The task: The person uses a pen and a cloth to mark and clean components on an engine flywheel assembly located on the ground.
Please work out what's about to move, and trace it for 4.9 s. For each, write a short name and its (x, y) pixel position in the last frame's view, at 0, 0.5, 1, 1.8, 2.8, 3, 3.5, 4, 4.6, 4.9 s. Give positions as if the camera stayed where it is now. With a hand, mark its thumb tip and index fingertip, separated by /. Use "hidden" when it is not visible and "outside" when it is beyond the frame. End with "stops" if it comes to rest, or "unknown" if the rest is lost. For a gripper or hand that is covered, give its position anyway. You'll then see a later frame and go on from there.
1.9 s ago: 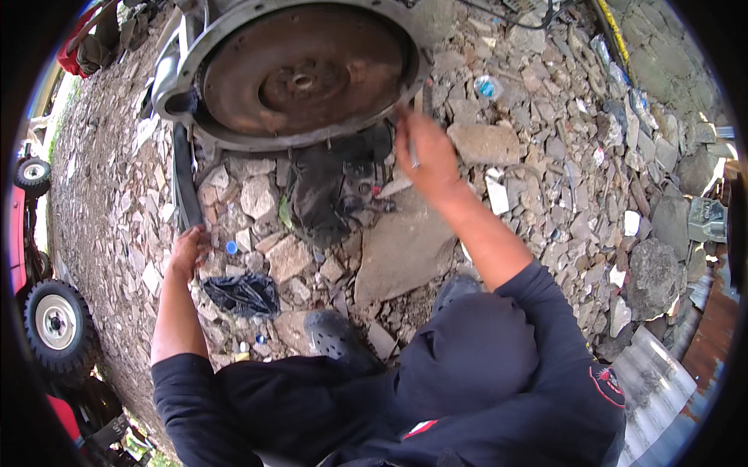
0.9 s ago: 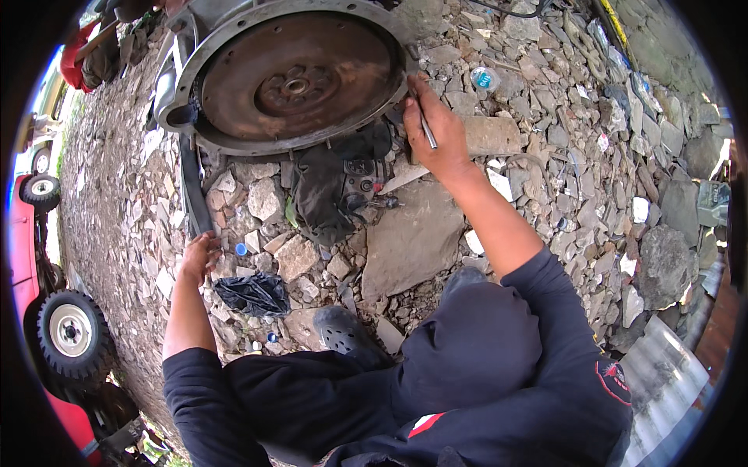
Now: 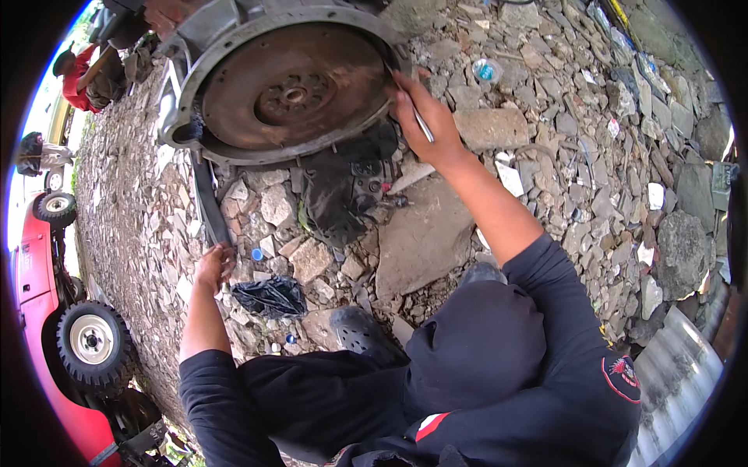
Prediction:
thin pen-like brush with silver-white handle: (411, 106) (384, 82) (338, 83) (274, 103) (262, 119) (270, 117) (268, 106) (262, 98) (323, 94) (339, 110)
left hand: (219, 245)/(226, 244) (220, 240)/(228, 239) (227, 230)/(235, 228) (256, 189)/(263, 185) (249, 196)/(256, 192) stops
right hand: (398, 99)/(390, 83) (355, 73)/(351, 49) (319, 79)/(313, 53) (255, 110)/(244, 89) (240, 113)/(231, 97) (251, 115)/(238, 99) (253, 108)/(239, 92) (243, 108)/(232, 93) (308, 102)/(301, 91) (322, 109)/(310, 100)

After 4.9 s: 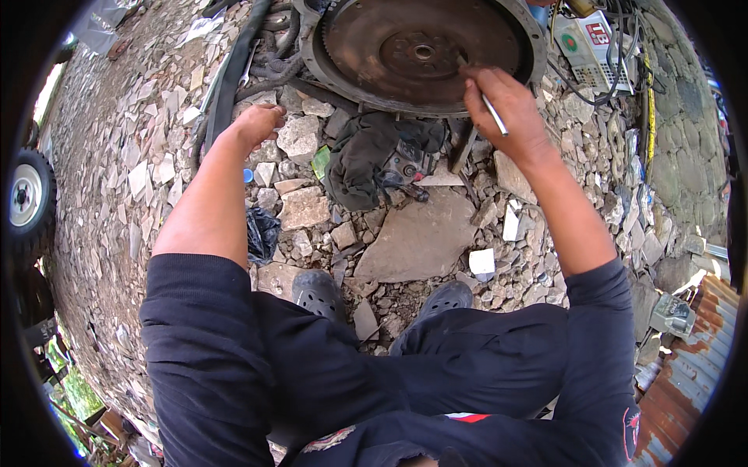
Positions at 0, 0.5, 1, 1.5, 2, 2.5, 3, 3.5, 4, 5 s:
thin pen-like brush with silver-white handle: (483, 96) (458, 85) (444, 91) (450, 110) (429, 100) (425, 97) (440, 96) (453, 110) (444, 101) (426, 114)
right hand: (469, 83)/(465, 69) (446, 80)/(444, 63) (434, 95)/(433, 86) (441, 104)/(443, 95) (423, 98)/(419, 84) (413, 92)/(409, 79) (426, 86)/(427, 81) (435, 104)/(439, 98) (435, 96)/(433, 89) (415, 97)/(416, 92)

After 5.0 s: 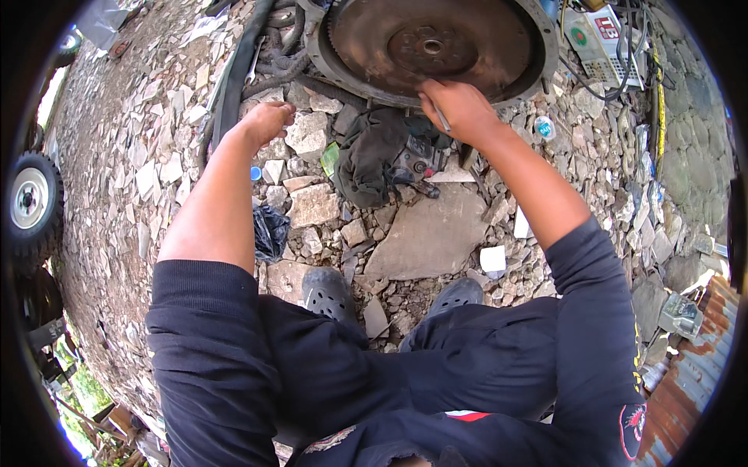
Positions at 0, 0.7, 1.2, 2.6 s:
thin pen-like brush with silver-white handle: (436, 109) (466, 111) (457, 112) (434, 128)
right hand: (424, 92)/(426, 86) (458, 95)/(464, 88) (463, 105)/(461, 90) (419, 120)/(426, 113)

